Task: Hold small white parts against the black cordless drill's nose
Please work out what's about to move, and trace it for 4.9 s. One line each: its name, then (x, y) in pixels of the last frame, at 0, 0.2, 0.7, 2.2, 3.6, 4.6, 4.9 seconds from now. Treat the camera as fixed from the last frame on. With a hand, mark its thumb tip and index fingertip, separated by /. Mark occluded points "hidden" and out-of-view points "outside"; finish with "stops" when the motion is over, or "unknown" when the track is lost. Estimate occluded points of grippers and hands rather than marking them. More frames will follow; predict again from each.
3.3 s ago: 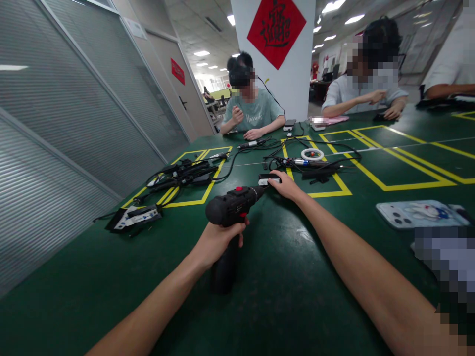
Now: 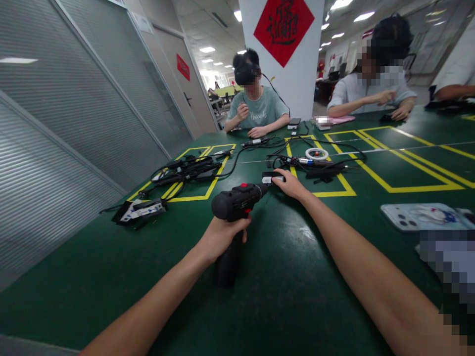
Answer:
black cordless drill: (234, 221) (234, 221) (234, 220) (234, 220) (233, 221) (243, 235) (265, 254)
left hand: (252, 220)/(252, 219) (252, 220)/(252, 219) (251, 220)/(251, 220) (251, 220)/(251, 218) (251, 219)/(251, 214) (259, 239)/(261, 232) (268, 267)/(272, 226)
right hand: (274, 178)/(273, 171) (274, 179)/(273, 171) (274, 179)/(273, 171) (276, 181)/(274, 170) (276, 180)/(274, 171) (280, 171)/(279, 165) (283, 168)/(279, 167)

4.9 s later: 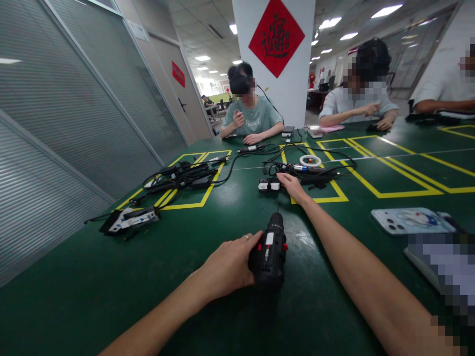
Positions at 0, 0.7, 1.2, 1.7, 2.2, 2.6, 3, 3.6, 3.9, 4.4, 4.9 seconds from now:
small black clip: (269, 186) (269, 186) (257, 188) (245, 191) (184, 225) (168, 226) hidden hidden hidden hidden hidden
left hand: (267, 275)/(269, 233) (263, 199)/(263, 180) (268, 193)/(271, 184) (249, 196)/(249, 191) (184, 225)/(193, 221) (175, 228)/(174, 223) (171, 234)/(172, 229) (224, 198)/(221, 193) (272, 179)/(272, 174) (272, 183)/(270, 179) (265, 191)/(266, 177)
right hand: (279, 175)/(275, 174) (275, 182)/(275, 176) (273, 184)/(273, 176) (273, 184)/(274, 177) (274, 184)/(274, 177) (273, 184)/(273, 177) (273, 184)/(273, 177) (278, 160)/(274, 166) (274, 160)/(268, 163) (265, 178)/(262, 176) (291, 175)/(284, 172)

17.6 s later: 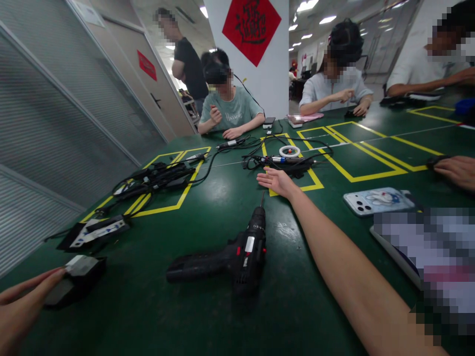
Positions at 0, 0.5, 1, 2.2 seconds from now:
black and white block assembly: (80, 274) hidden hidden (251, 180)
right hand: (267, 173)/(265, 168) (267, 174)/(265, 169) (266, 174)/(263, 169) (252, 185)/(250, 173)

